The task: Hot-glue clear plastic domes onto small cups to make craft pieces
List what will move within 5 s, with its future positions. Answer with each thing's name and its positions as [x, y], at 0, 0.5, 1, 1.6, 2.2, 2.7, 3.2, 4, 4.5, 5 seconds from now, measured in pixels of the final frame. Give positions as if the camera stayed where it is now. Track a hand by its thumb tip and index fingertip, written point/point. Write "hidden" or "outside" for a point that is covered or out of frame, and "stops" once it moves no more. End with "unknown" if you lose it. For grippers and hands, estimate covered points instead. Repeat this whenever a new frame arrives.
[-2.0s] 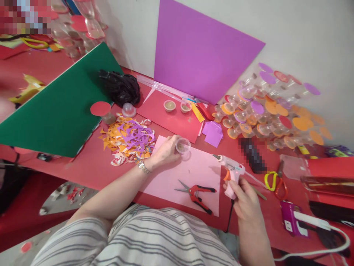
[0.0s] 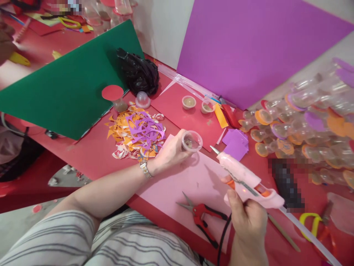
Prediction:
pink hot glue gun: [247, 180] [241, 181] [238, 180] stops
small clear plastic cup piece: [191, 142] [192, 144] [193, 146] [194, 146] [194, 147] [195, 148] [196, 150] [196, 150] [197, 153] [195, 148]
left hand: [197, 149]/[194, 141] [195, 150]/[194, 143] [196, 151]/[196, 143] [198, 153]/[196, 145] [196, 153]/[193, 147] [195, 154]/[194, 148] [196, 156]/[194, 152] [198, 156]/[195, 150] [198, 159]/[195, 153] [193, 155]/[195, 148]

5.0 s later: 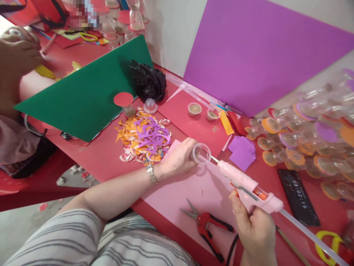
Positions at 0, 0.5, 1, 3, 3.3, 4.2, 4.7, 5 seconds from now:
left hand: [198, 161]/[201, 154] [199, 164]/[204, 156] [200, 163]/[209, 158] [196, 160]/[204, 154] [197, 160]/[206, 155] [193, 162]/[203, 150] stops

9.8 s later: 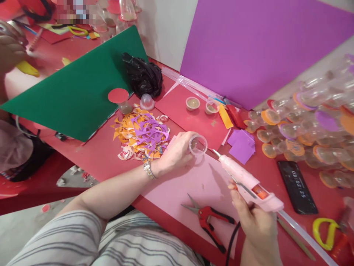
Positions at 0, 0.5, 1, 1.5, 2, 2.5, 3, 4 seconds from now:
pink hot glue gun: [247, 183] [240, 184] stops

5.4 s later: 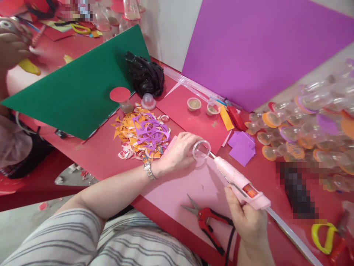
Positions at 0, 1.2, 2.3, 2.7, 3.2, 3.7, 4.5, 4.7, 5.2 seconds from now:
pink hot glue gun: [240, 183] [243, 183] [244, 183] [245, 184] [244, 184] [247, 181] [281, 229] [272, 228] [276, 235]
small clear plastic cup piece: [201, 150] [201, 147] [203, 149] [203, 151] [201, 148] [200, 150] [207, 161] stops
left hand: [196, 154]/[204, 146] [193, 153]/[200, 144] [194, 156]/[204, 146] [194, 159]/[206, 147] [191, 158]/[205, 145] [200, 159]/[206, 148] [209, 173]/[213, 159] [209, 174]/[212, 162] [207, 173]/[212, 163]
right hand: [225, 189]/[226, 187] [228, 189]/[225, 185] [228, 190]/[227, 187] [228, 190]/[228, 184] [228, 190]/[227, 188] [231, 187]/[228, 186] [256, 241]/[242, 211] [252, 241]/[238, 212] [255, 248]/[236, 217]

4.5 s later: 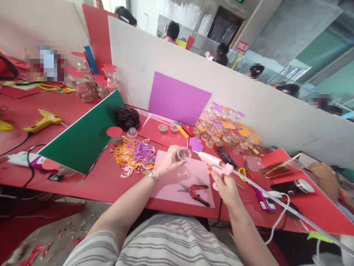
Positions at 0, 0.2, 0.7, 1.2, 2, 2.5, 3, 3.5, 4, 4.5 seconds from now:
pink hot glue gun: [216, 163] [214, 165] [216, 167] [215, 167] [207, 161] [206, 165] [207, 165] stops
right hand: [210, 170]/[206, 170] [209, 171]/[205, 171] [211, 173]/[205, 174] [212, 175]/[206, 175] [205, 168]/[202, 169] [204, 171]/[202, 173] [204, 172]/[203, 178] [204, 173]/[204, 178] [205, 175]/[206, 182] [205, 175]/[205, 179]

